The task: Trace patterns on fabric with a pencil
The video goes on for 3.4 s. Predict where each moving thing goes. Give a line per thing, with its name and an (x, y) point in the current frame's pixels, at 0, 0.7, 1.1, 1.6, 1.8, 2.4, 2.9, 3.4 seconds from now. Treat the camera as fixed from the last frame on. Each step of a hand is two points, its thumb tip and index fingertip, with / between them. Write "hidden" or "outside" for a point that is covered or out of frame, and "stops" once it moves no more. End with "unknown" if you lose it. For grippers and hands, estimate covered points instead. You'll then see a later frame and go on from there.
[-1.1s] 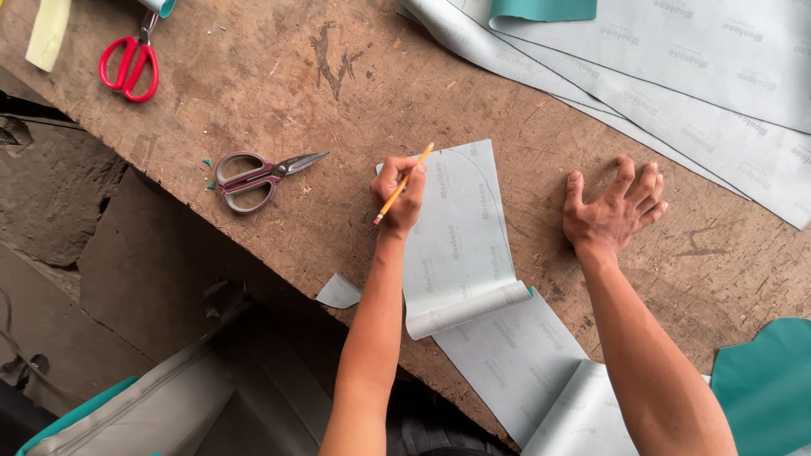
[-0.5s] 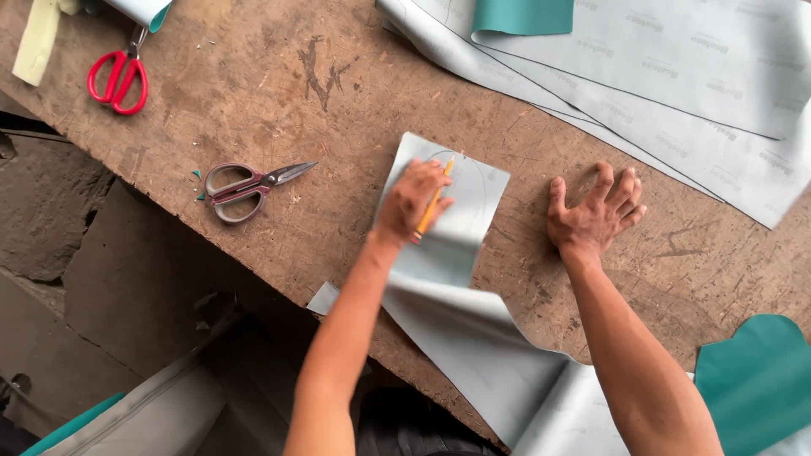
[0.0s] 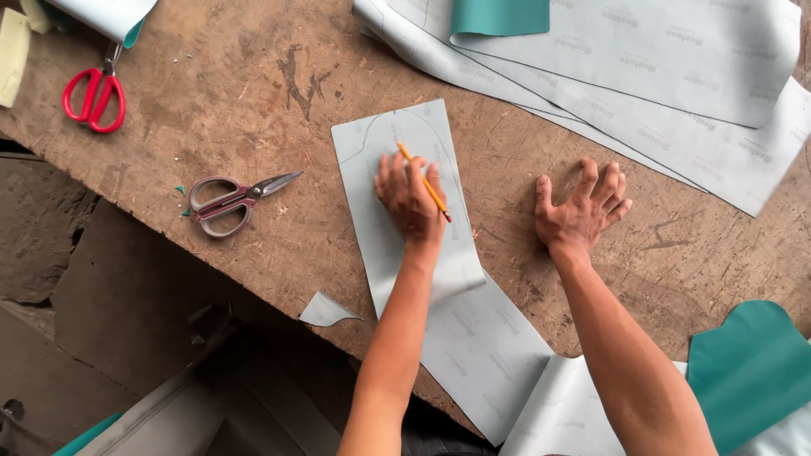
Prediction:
yellow pencil: (424, 182) (446, 193) (473, 205) (473, 202) (475, 202) (477, 206) (475, 206) (484, 175)
pale grey fabric piece with traced outline: (405, 203) (423, 208) stops
left hand: (431, 166)/(420, 163) (470, 190)/(470, 182) (486, 190)/(485, 188) (485, 186)/(488, 186) (485, 186)/(488, 186) (489, 193)/(491, 195) (488, 196)/(490, 198) (504, 184)/(501, 173)
right hand: (538, 180)/(582, 163) (515, 193)/(570, 160) (515, 194)/(573, 159) (518, 193)/(573, 160) (519, 193)/(573, 160) (519, 192)/(574, 160) (518, 192)/(573, 160) (531, 188)/(573, 160)

